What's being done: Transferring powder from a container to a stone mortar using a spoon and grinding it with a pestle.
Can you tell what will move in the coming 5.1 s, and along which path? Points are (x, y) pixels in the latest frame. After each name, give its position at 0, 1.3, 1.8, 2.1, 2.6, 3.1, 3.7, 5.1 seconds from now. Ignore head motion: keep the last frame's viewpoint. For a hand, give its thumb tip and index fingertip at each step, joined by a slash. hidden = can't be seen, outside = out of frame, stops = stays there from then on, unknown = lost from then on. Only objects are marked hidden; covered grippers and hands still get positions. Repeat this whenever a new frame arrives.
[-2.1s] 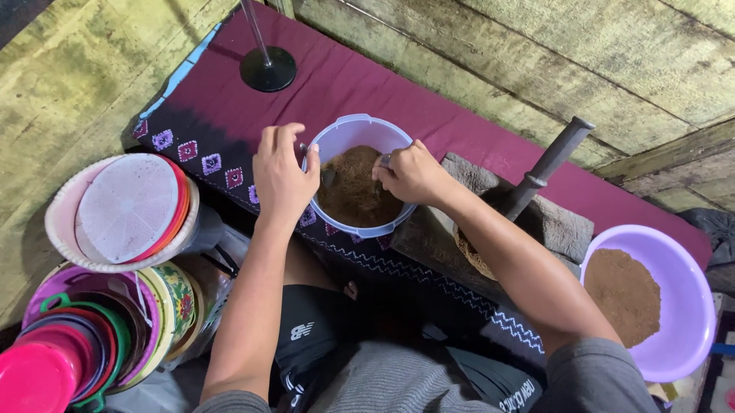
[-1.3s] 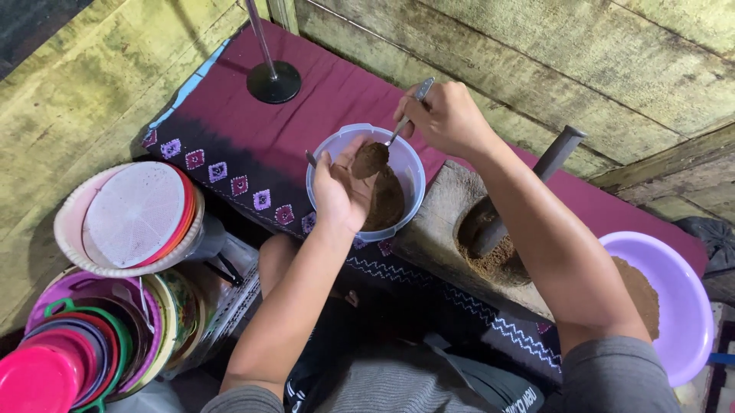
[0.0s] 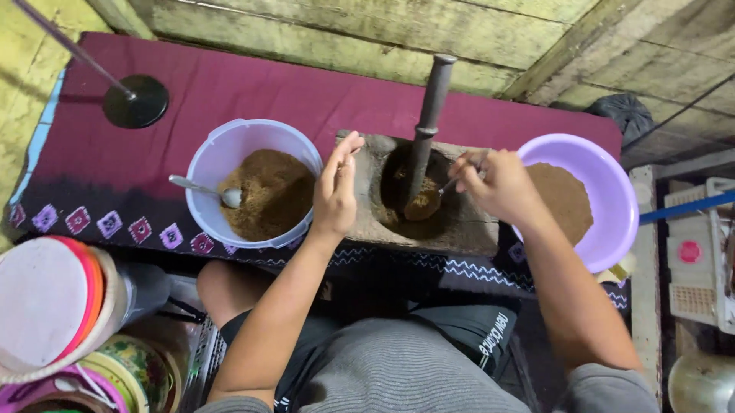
metal spoon: (446, 187) (446, 167) (443, 200) (447, 184) (451, 173) (297, 172) (267, 183) (232, 139)
left hand: (350, 159)/(356, 132) (361, 167)/(366, 141) (363, 167)/(368, 142) (362, 166)/(369, 143) (300, 161)/(326, 197) (176, 187)/(158, 176) (185, 187)/(175, 178) (184, 176)/(232, 142)
right hand: (461, 167)/(457, 183) (464, 177)/(458, 170) (452, 196)/(455, 198) (458, 182)/(457, 184) (485, 158)/(470, 165) (306, 162)/(301, 161) (261, 194)/(275, 192) (232, 102)/(242, 133)

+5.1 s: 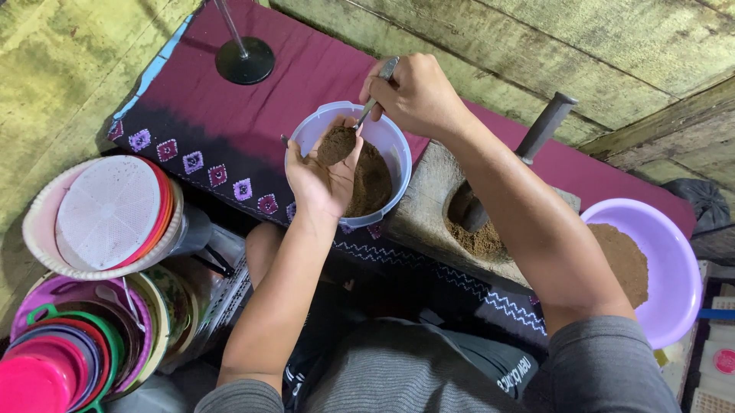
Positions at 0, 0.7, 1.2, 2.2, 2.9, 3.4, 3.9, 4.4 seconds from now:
metal spoon: (362, 117) (492, 170) (515, 208) (512, 238) (493, 193) (514, 244) (535, 216) (548, 210)
left hand: (291, 138)/(343, 119) (382, 141)/(431, 135) (468, 185)/(483, 176) (473, 190)/(489, 192) (472, 191)/(488, 194) (473, 192)/(488, 196) (473, 191)/(487, 198) (437, 175)/(454, 173)
right hand: (375, 84)/(372, 114) (520, 146)/(506, 165) (533, 196)/(524, 202) (523, 250)/(521, 248) (500, 209)/(495, 203) (542, 246)/(534, 254) (534, 222)/(534, 220) (586, 210)/(569, 208)

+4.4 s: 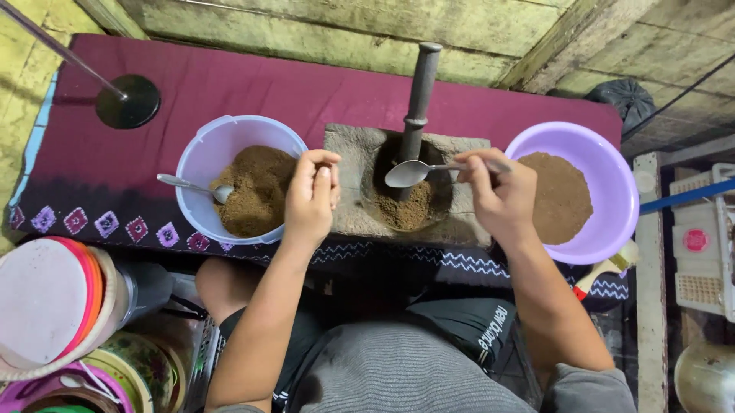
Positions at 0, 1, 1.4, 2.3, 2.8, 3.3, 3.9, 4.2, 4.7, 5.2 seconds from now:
metal spoon: (439, 169) (316, 183) (277, 187) (230, 192) (213, 202) (218, 173) (257, 167) (248, 167) (254, 171) hidden
metal spoon: (195, 187) (194, 181) hidden hidden hidden (201, 184) (212, 185) (217, 186) (226, 186) hidden
left hand: (321, 169)/(337, 162) (169, 173)/(169, 181) (195, 176)/(193, 191) (172, 171)/(165, 182) (184, 163)/(171, 174) (179, 167)/(166, 176) (190, 173)/(180, 182) (199, 172)/(194, 185) (193, 171)/(196, 183) (212, 175)/(203, 184)
right hand: (472, 157)/(456, 160) (271, 169)/(281, 173) (256, 165)/(277, 166) (220, 192)/(225, 201) (210, 188)/(210, 200) (216, 164)/(216, 176) (248, 159)/(252, 156) (253, 166)/(248, 161) (258, 179)/(273, 188) (259, 153)/(261, 152)

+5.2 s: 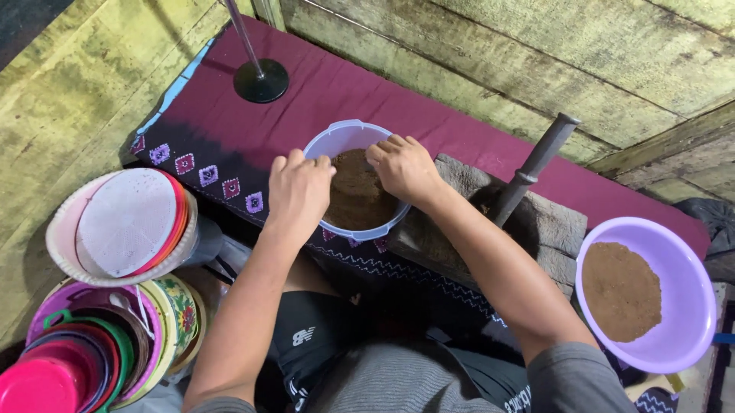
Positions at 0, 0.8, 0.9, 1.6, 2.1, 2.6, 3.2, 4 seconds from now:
metal spoon: hidden hidden hidden hidden hidden (373, 187) (376, 152) hidden
left hand: (334, 167)/(322, 171) (343, 154)/(339, 154) (349, 153)/(352, 152) (340, 171)/(329, 181) (338, 163)/(327, 174) (333, 161)/(323, 177) (334, 157)/(322, 171) (343, 165)/(332, 176)
right hand: (374, 161)/(376, 160) (374, 170)/(376, 173) (376, 165)/(380, 163) (376, 170)/(383, 174) (370, 178)/(378, 178) (375, 159)/(388, 165) (370, 154)/(383, 167) (364, 181)/(366, 191)

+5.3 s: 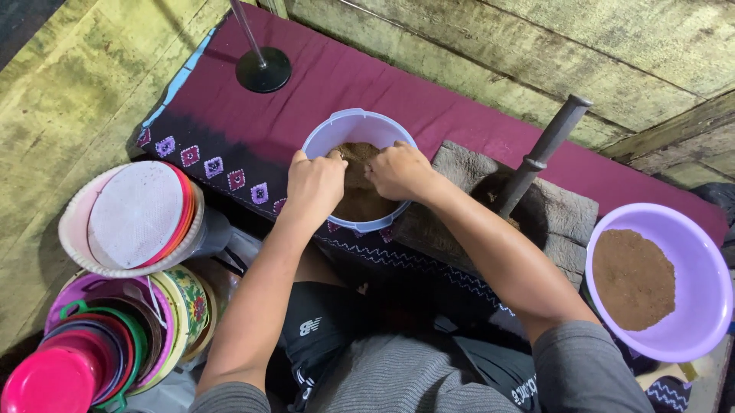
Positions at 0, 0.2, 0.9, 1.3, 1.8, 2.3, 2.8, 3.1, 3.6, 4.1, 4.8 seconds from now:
metal spoon: hidden (365, 167) (367, 151) hidden hidden hidden hidden hidden hidden hidden (370, 171)
left hand: (345, 163)/(335, 170) (349, 154)/(337, 157) (340, 136)/(330, 145) (344, 157)/(339, 159) (324, 150)/(315, 157) (322, 149)/(313, 152) (341, 159)/(332, 163) (326, 155)/(320, 163) (330, 155)/(321, 157) (345, 163)/(337, 166) (335, 149)/(324, 151)
right hand: (369, 177)/(381, 177) (368, 171)/(385, 174) (375, 146)/(379, 145) (379, 155)/(384, 157) (355, 137)/(359, 135) (358, 181)/(354, 183) (370, 160)/(386, 170) (380, 161)/(390, 162) (382, 152)/(386, 153) (377, 158)/(372, 156) (379, 150)/(390, 160)

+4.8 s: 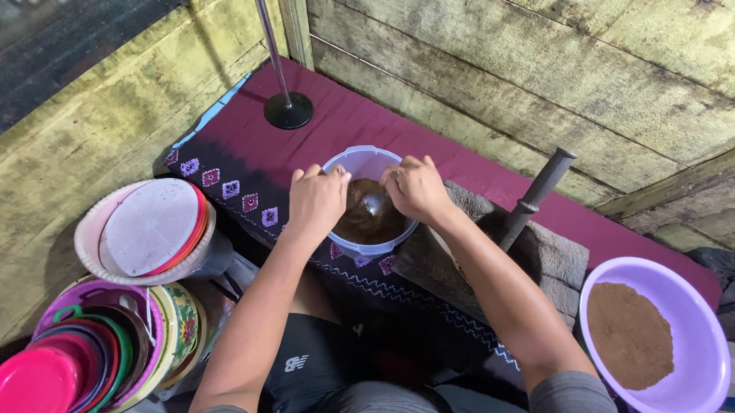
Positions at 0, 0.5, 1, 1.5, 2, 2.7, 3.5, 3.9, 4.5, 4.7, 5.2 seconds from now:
metal spoon: (377, 200) (382, 198) (387, 196) (382, 179) (387, 190) stops
metal spoon: (341, 172) (343, 171) (340, 177) (343, 177) (347, 176) (375, 197) hidden hidden hidden (373, 187) hidden
left hand: (348, 176)/(337, 178) (351, 174)/(339, 176) (340, 182)/(333, 190) (355, 173)/(354, 171) (342, 183)/(339, 185) (376, 204)/(373, 209) (354, 168)/(348, 168) (358, 182)/(355, 189) (372, 175)/(373, 175) (367, 184)/(364, 190) (354, 189)/(349, 192)

